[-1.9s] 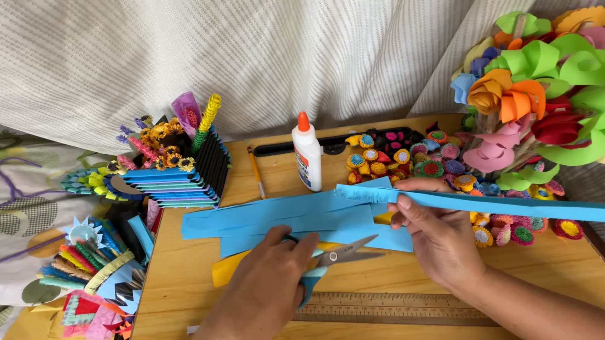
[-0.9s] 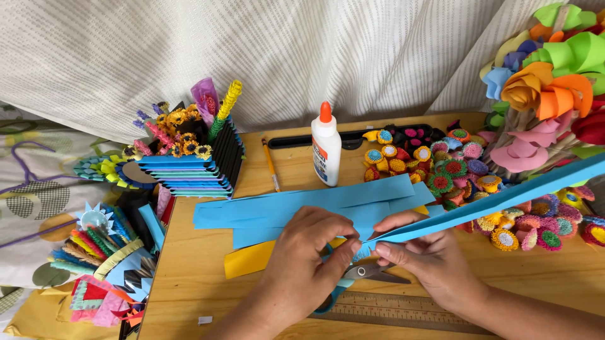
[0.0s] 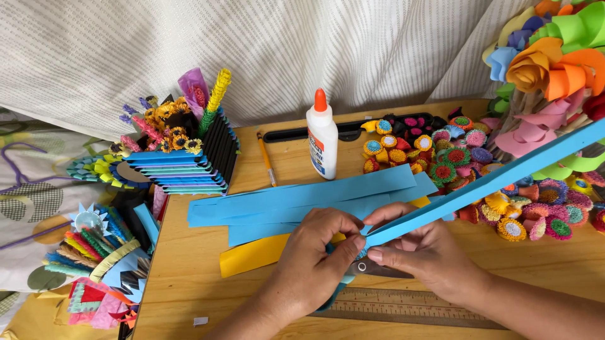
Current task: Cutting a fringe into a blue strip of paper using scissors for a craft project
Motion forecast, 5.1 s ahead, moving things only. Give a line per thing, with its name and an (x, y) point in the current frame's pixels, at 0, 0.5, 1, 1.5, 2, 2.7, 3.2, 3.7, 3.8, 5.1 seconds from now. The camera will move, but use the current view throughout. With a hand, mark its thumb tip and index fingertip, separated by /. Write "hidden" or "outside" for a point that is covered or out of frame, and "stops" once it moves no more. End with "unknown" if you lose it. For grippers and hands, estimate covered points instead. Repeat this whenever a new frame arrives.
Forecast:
long fringed blue paper strip: (477, 190) (476, 193) (475, 195) (481, 236) (475, 286) (473, 218) (470, 218) (470, 229) stops
left hand: (360, 239)/(359, 240) (366, 238)/(364, 239) (364, 240)/(362, 238) (372, 242)/(367, 206) (364, 247)/(363, 199) (363, 241)/(359, 237) (358, 238)/(359, 239) (360, 237)/(360, 238) (358, 237)/(360, 236) (364, 243)/(362, 244)
right hand: (372, 256)/(366, 226) (378, 243)/(370, 227) (371, 252)/(365, 222) (389, 236)/(379, 225) (378, 255)/(359, 244) (433, 203)/(378, 211) (424, 210)/(372, 209) (372, 250)/(365, 220) (375, 249)/(366, 219) (371, 253)/(364, 219)

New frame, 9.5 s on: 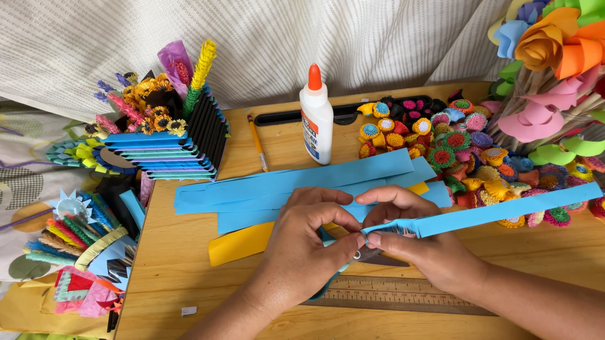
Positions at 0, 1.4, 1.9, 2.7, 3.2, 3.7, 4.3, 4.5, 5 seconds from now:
teal-handled scissors: (357, 256) (357, 256) (349, 258) (354, 256) (369, 230) (386, 238) (387, 234) stops
long fringed blue paper strip: (473, 217) (470, 211) (480, 203) (505, 181) (509, 181) (503, 220) stops
left hand: (360, 238)/(359, 233) (303, 199)/(300, 189) (325, 273)/(325, 261) (305, 294)/(311, 265) (373, 280)/(358, 250) (399, 296)/(382, 249) (416, 298)/(382, 248) (413, 296)/(387, 242) (409, 291)/(385, 238)
right hand: (370, 235)/(359, 205) (380, 211)/(370, 200) (389, 193)/(378, 185) (422, 169)/(412, 151) (438, 162)/(431, 146) (423, 203)/(426, 189) (417, 211)/(424, 196) stops

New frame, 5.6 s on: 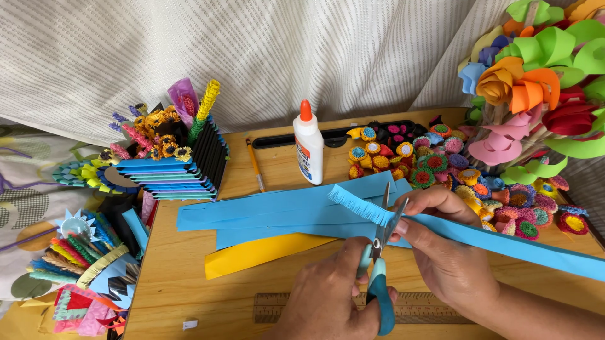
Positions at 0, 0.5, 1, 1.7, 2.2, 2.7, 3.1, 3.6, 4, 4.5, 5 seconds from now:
left hand: (393, 296)/(378, 249) (388, 294)/(378, 258) (395, 301)/(378, 264) (389, 300)/(380, 266) (387, 297)/(378, 260) (388, 295)/(382, 257) (386, 293)/(380, 259) (384, 294)/(379, 262) (380, 291)/(373, 268) (380, 291)/(370, 270) (383, 292)/(376, 266)

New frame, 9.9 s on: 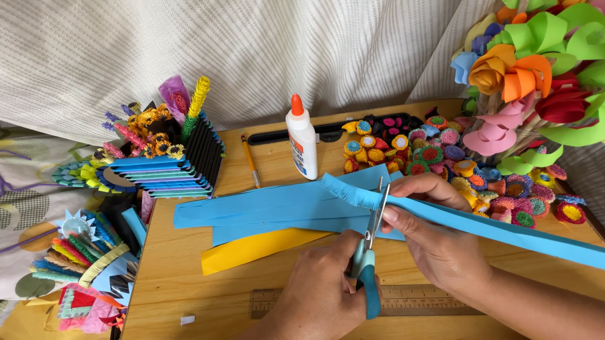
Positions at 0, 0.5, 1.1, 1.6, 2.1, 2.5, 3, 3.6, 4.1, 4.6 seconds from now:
left hand: (376, 284)/(367, 259) (374, 285)/(366, 259) (374, 293)/(366, 260) (366, 289)/(372, 251) (369, 286)/(358, 270) (363, 283)/(360, 264) (373, 285)/(358, 267) (380, 290)/(366, 268) (379, 288)/(363, 270) (377, 285)/(365, 265)

